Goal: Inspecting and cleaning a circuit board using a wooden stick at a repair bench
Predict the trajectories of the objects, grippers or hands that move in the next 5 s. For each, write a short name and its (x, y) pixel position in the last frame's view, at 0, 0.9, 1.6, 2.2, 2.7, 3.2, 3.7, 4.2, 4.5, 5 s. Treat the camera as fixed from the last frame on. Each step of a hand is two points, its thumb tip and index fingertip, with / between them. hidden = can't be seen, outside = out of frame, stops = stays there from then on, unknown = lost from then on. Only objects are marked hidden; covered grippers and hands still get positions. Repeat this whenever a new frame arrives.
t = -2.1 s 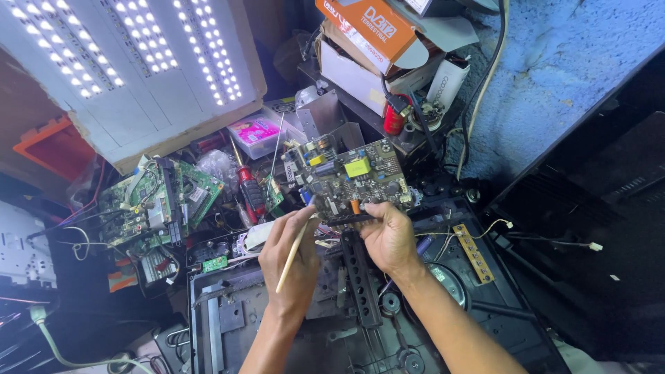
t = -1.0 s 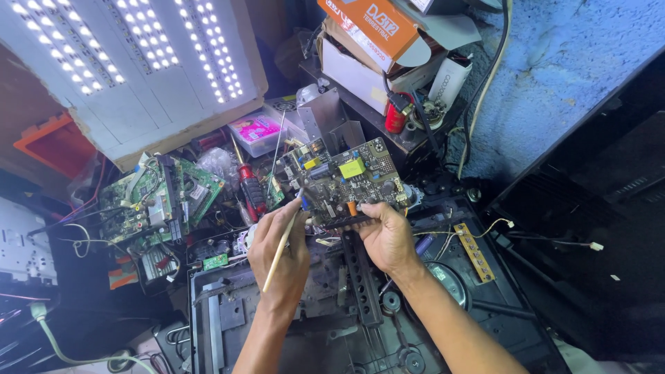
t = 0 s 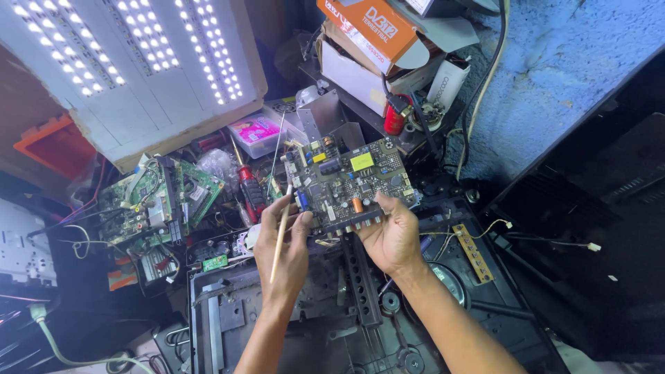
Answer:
circuit board with yellow transformers: (349, 184) (344, 189) (346, 215) (354, 203) (361, 191) stops
wooden-handled brush: (282, 232) (269, 235) (268, 237) (250, 225) (277, 222) (285, 228) (281, 230) (288, 229) (279, 233) (286, 229)
left hand: (308, 212)/(290, 196) (305, 215)/(293, 200) (292, 215)/(285, 192) (267, 208)/(274, 195) (306, 212)/(316, 213) (313, 218)/(324, 218) (313, 217)/(321, 211) (316, 221)/(328, 220) (311, 223)/(319, 219) (314, 221)/(320, 211)
right hand: (374, 192)/(364, 188) (442, 197)/(354, 176) (400, 168)/(324, 197) (384, 188)/(338, 194) (402, 179)/(345, 187) (401, 175)/(345, 189) (396, 186)/(347, 193) (395, 174)/(345, 185) (399, 186)/(348, 204) (395, 187)/(340, 201)

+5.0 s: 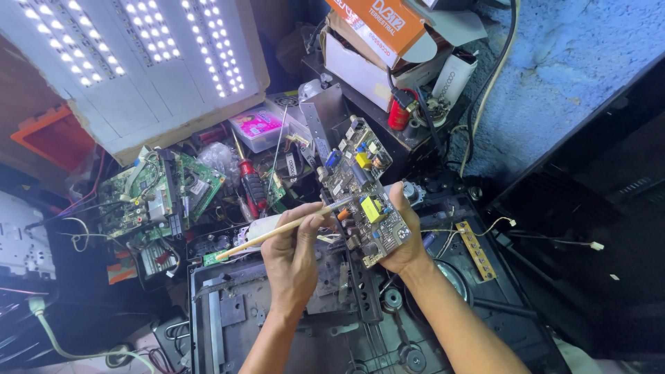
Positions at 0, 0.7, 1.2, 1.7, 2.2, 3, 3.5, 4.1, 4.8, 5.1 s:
wooden-handled brush: (288, 225) (297, 226) (297, 228) (289, 237) (295, 231) (289, 238) (298, 238) (305, 244) (308, 253) (307, 247)
left hand: (316, 217)/(322, 207) (326, 224)/(337, 223) (326, 224)/(338, 227) (320, 226)/(329, 222) (327, 226)/(334, 229) (319, 226)/(326, 222) (330, 226)/(334, 217) (331, 230)/(336, 224) (337, 235)/(342, 228) (335, 234)/(339, 232)
right hand: (399, 184)/(342, 198) (401, 181)/(345, 199) (406, 178)/(344, 199) (402, 182)/(334, 188) (404, 181)/(335, 189) (406, 180)/(345, 210) (405, 181)/(346, 183) (404, 180)/(344, 202) (405, 179)/(345, 205) (406, 178)/(343, 208)

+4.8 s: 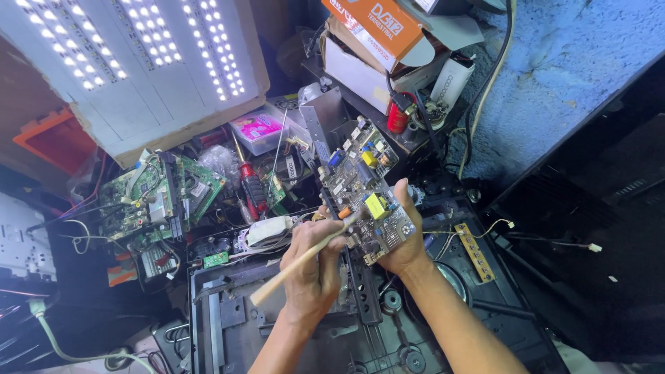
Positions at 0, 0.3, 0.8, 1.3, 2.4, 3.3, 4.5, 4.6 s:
wooden-handled brush: (309, 255) (308, 249) (309, 262) (321, 265) (312, 256) (317, 257) (284, 241) (282, 241)
left hand: (337, 237)/(342, 230) (335, 236)/(339, 234) (333, 238)/(340, 235) (354, 252)/(352, 247) (342, 242)/(345, 238) (349, 242)/(345, 239) (309, 227)/(316, 225) (310, 228)/(317, 227)
right hand: (404, 181)/(344, 208) (405, 180)/(342, 210) (407, 180)/(342, 203) (410, 180)/(336, 195) (405, 181)/(340, 206) (391, 196)/(334, 201) (395, 194)/(345, 202) (393, 193)/(342, 206)

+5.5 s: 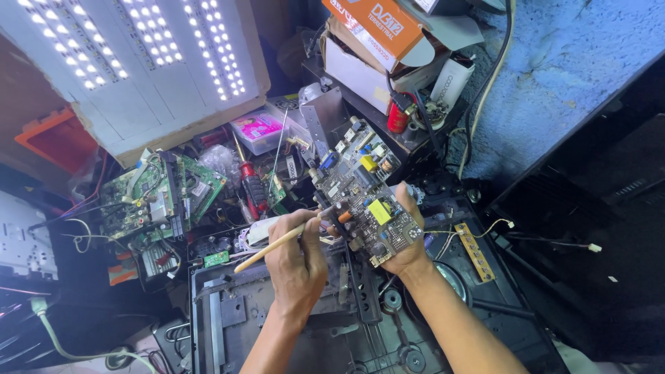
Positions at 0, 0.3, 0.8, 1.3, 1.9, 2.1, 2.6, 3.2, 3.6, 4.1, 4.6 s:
circuit board with yellow transformers: (366, 192) (365, 191) (356, 193) (356, 194) (358, 193) (357, 193) (362, 192) (359, 193) (352, 200) (370, 190) (372, 188)
wooden-handled brush: (285, 238) (293, 243) (296, 254) (300, 255) (294, 245) (290, 244) (284, 233) (273, 222) (286, 234) (280, 234) (261, 234)
left hand: (312, 223)/(316, 218) (315, 220)/(317, 213) (327, 227)/(325, 221) (332, 229)/(331, 225) (326, 229)/(330, 228) (320, 226)/(324, 220) (313, 219)/(316, 214) (308, 216)/(310, 216) (317, 220)/(319, 215) (297, 216)/(297, 202) (297, 223)/(302, 224)
right hand: (402, 183)/(340, 205) (402, 183)/(343, 184) (389, 195)/(340, 206) (388, 196)/(341, 205) (390, 194)/(335, 198) (388, 193)/(339, 196) (399, 188)/(340, 207) (395, 192)/(342, 200) (378, 206)/(340, 203) (405, 181)/(347, 171) (414, 182)/(342, 177)

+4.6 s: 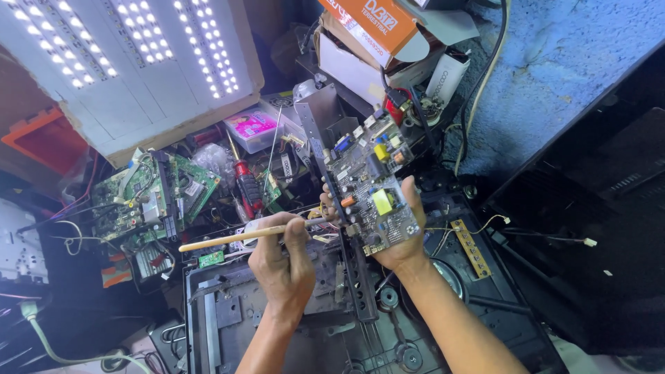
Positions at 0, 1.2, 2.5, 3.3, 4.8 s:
wooden-handled brush: (258, 234) (294, 240) (328, 269) (321, 271) (309, 250)
left hand: (294, 222)/(299, 223) (330, 228)/(328, 223) (355, 236)/(350, 233) (352, 236)/(350, 232) (347, 230)/(340, 219)
right hand: (412, 180)/(340, 175) (408, 175)/(340, 201) (417, 178)/(341, 176) (423, 176)/(340, 177) (411, 183)/(347, 185)

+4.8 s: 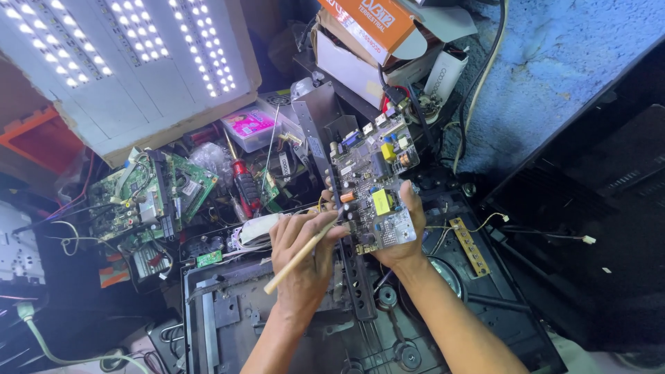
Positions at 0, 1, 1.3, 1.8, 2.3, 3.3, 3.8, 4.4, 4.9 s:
circuit board with yellow transformers: (374, 187) (372, 186) (374, 184) (377, 183) (369, 185) (355, 190) (352, 190) (361, 186) (360, 187)
wooden-handled brush: (306, 249) (299, 240) (307, 249) (273, 245) (296, 264) (313, 255) (328, 271) (333, 267) (341, 276)
left hand: (345, 229)/(338, 218) (339, 224)/(339, 216) (339, 227)/(335, 211) (306, 225)/(310, 225) (337, 237)/(333, 236) (351, 233)/(338, 227) (356, 240)/(346, 234) (334, 233)/(347, 233) (346, 241)/(353, 233)
right hand: (408, 181)/(345, 184) (404, 182)/(347, 183) (408, 178)/(348, 178) (422, 171)/(344, 162) (395, 190)/(344, 194) (378, 206)/(331, 198) (375, 205)/(330, 198) (388, 196)/(335, 203) (386, 198)/(333, 201)

